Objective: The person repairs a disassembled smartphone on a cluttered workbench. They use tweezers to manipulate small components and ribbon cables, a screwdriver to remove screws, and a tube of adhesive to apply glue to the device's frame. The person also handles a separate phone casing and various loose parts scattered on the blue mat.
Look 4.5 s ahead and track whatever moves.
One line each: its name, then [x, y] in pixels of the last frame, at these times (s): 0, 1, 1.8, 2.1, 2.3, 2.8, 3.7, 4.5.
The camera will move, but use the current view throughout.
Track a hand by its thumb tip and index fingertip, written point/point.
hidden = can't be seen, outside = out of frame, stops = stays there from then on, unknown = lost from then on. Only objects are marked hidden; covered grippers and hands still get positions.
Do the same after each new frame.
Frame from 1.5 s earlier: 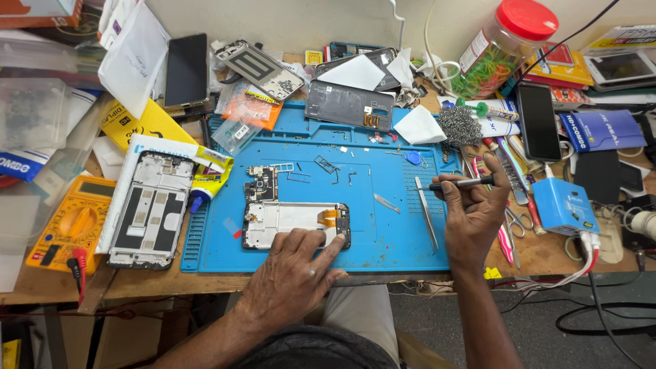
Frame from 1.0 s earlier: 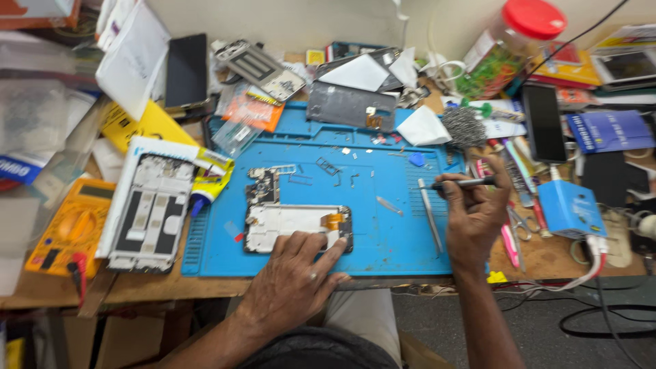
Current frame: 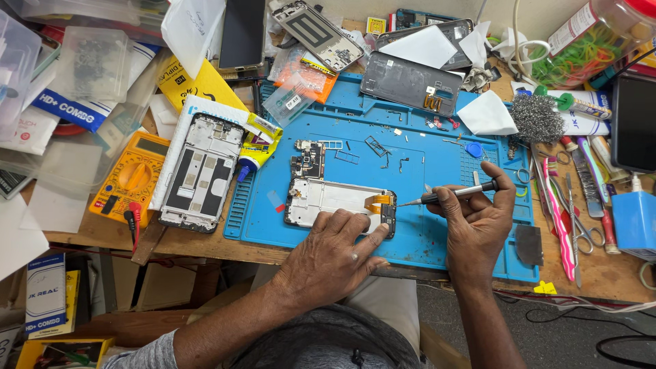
black and silver precision screwdriver: [454, 193] [457, 200] [438, 204] [419, 194] [417, 195] [426, 188] [426, 191] [510, 200]
left hand: [383, 269]/[385, 227] [402, 261]/[389, 210] [391, 273]/[388, 221] [391, 272]/[389, 222] [391, 271]/[387, 221] [392, 269]/[392, 226] [392, 271]/[394, 229] [336, 239]/[353, 185]
right hand: [443, 191]/[481, 166] [441, 198]/[485, 171] [418, 204]/[451, 174] [406, 200]/[423, 162] [408, 202]/[421, 163] [410, 195]/[428, 153] [411, 201]/[429, 159] [499, 212]/[522, 172]

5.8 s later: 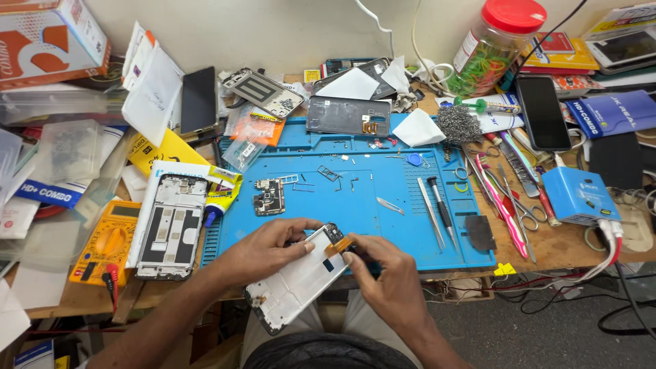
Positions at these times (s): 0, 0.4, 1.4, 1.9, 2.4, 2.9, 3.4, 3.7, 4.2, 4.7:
black and silver precision screwdriver: [443, 210] [443, 210] [443, 210] [443, 210] [443, 210] [443, 210] [437, 202] [468, 208] [491, 242] [442, 213]
phone frame with orange ribbon cable: [300, 277] [303, 276] [314, 265] [317, 265] [312, 259] [310, 237] [312, 236] [314, 236] [347, 247] [316, 236]
left hand: [312, 247]/[322, 229] [313, 250]/[324, 230] [312, 239]/[322, 211] [313, 237]/[320, 207] [314, 231]/[325, 204] [323, 217]/[329, 206] [322, 213]/[326, 208] [312, 230]/[311, 226] [371, 293]/[378, 263] [283, 201]/[284, 189]
right hand: [348, 255]/[351, 233] [348, 258]/[350, 236] [368, 240]/[370, 214] [356, 249]/[363, 220] [442, 228]/[451, 206] [440, 226]/[450, 206] [446, 214]/[447, 203] [474, 221]/[476, 199] [490, 238]/[485, 239] [437, 222]/[444, 201]

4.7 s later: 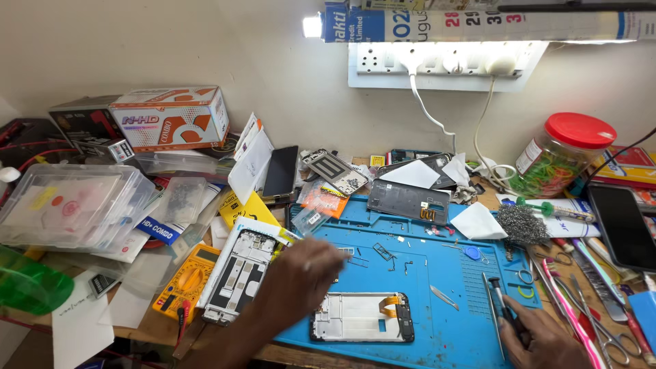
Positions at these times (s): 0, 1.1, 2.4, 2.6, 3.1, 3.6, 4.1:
black and silver precision screwdriver: [507, 311] [505, 299] [505, 299] [505, 299] [505, 299] [505, 299] [502, 288]
silver and black phone casing: [335, 172] [337, 148] [384, 206] [350, 182] [338, 198] stops
left hand: [340, 269]/[343, 258] [324, 147]/[321, 148] [364, 207]/[367, 201] [338, 188]/[335, 178] [327, 199]/[308, 175] [341, 200]/[332, 177] [352, 199]/[346, 177]
right hand: [502, 320]/[510, 297] [539, 289]/[552, 273] [436, 251]/[434, 242] [500, 266]/[507, 256] [513, 304]/[522, 298] [517, 305]/[522, 289] [505, 301]/[508, 279]

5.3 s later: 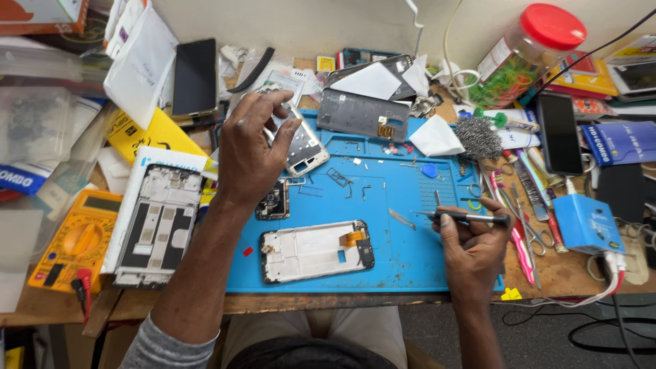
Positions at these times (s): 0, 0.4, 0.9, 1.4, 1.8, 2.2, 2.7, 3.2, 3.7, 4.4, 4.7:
black and silver precision screwdriver: [466, 217] [419, 237] [401, 241] [397, 242] [395, 243] [359, 267] [366, 269] [366, 258] [366, 260] [364, 259] [354, 269]
left hand: [298, 121]/[292, 93] [316, 242]/[307, 200] [313, 278]/[303, 224] [314, 278]/[303, 224] [314, 278]/[303, 224] [314, 279]/[301, 224] [313, 280]/[302, 226] [322, 282]/[321, 256] [333, 281]/[347, 264] [322, 278]/[348, 260] [323, 278]/[348, 262]
right hand: [447, 218]/[483, 199] [409, 238]/[473, 202] [389, 242]/[441, 204] [389, 243]/[438, 204] [388, 245]/[438, 205] [376, 266]/[390, 238] [367, 262]/[374, 229] [365, 259]/[373, 215] [366, 265]/[372, 222] [363, 261]/[367, 217] [363, 260]/[370, 217]

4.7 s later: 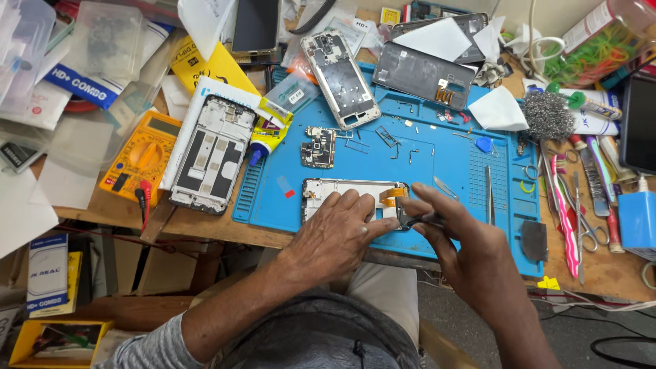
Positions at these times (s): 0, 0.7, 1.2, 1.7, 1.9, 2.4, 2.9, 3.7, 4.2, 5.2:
black and silver precision screwdriver: [422, 218] [502, 217] [446, 222] [466, 233] [469, 230] [543, 268] [451, 261] [440, 255] [431, 256] [434, 258]
phone frame with orange ribbon cable: [356, 204] [356, 204] [365, 202] [426, 156] [423, 154] [435, 144] [438, 151] [445, 158] [443, 157] [428, 159]
left hand: [369, 235]/[395, 224] [372, 233]/[385, 221] [382, 236]/[379, 227] [421, 234]/[409, 206] [419, 212]/[419, 197] [409, 210]/[412, 176] [403, 208]/[409, 180] [403, 209]/[413, 186] [401, 209]/[411, 182] [395, 199]/[400, 193]
right hand: [416, 222]/[434, 178] [470, 205]/[483, 178] [415, 223]/[422, 208] [441, 217]/[446, 216] [449, 213]/[449, 207] [593, 251]/[537, 241] [422, 240]/[433, 225] [414, 236]/[421, 221] [405, 240]/[412, 224] [413, 240]/[420, 225]

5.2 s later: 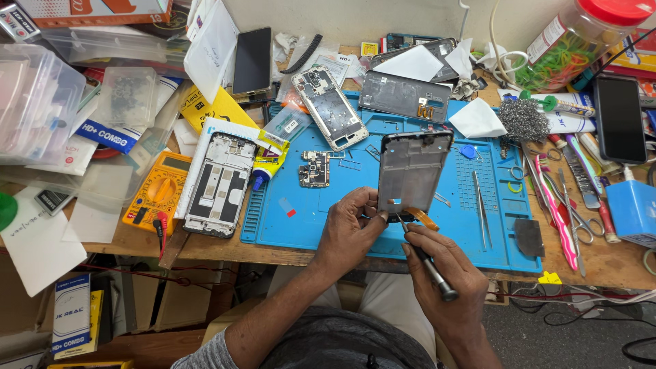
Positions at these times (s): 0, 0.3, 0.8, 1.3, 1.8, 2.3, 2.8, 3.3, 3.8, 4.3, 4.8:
black and silver precision screwdriver: [427, 264] [433, 265] [428, 268] [434, 265] [430, 268] [437, 266] [480, 267] [419, 232] [399, 242] [390, 238] [389, 238]
phone frame with orange ribbon cable: [412, 173] [416, 192] [413, 173] [411, 178] [412, 171] [405, 170] [396, 166] [397, 164] [377, 185] [364, 195] [365, 197]
left hand: [387, 213]/[392, 207] [386, 212]/[391, 210] [392, 210]/[387, 211] [391, 211]/[388, 209] [395, 215]/[400, 201] [392, 212]/[396, 198] [388, 209]/[390, 191] [385, 208]/[390, 194] [367, 246]/[356, 204] [362, 248]/[350, 229] [361, 250]/[348, 231]
right hand: [407, 249]/[411, 234] [410, 248]/[414, 233] [406, 251]/[412, 236] [410, 248]/[416, 234] [407, 248]/[412, 234] [414, 246]/[420, 231] [457, 240]/[455, 237] [410, 233]/[410, 206] [396, 243]/[396, 220] [380, 249]/[384, 228] [379, 250]/[384, 229]

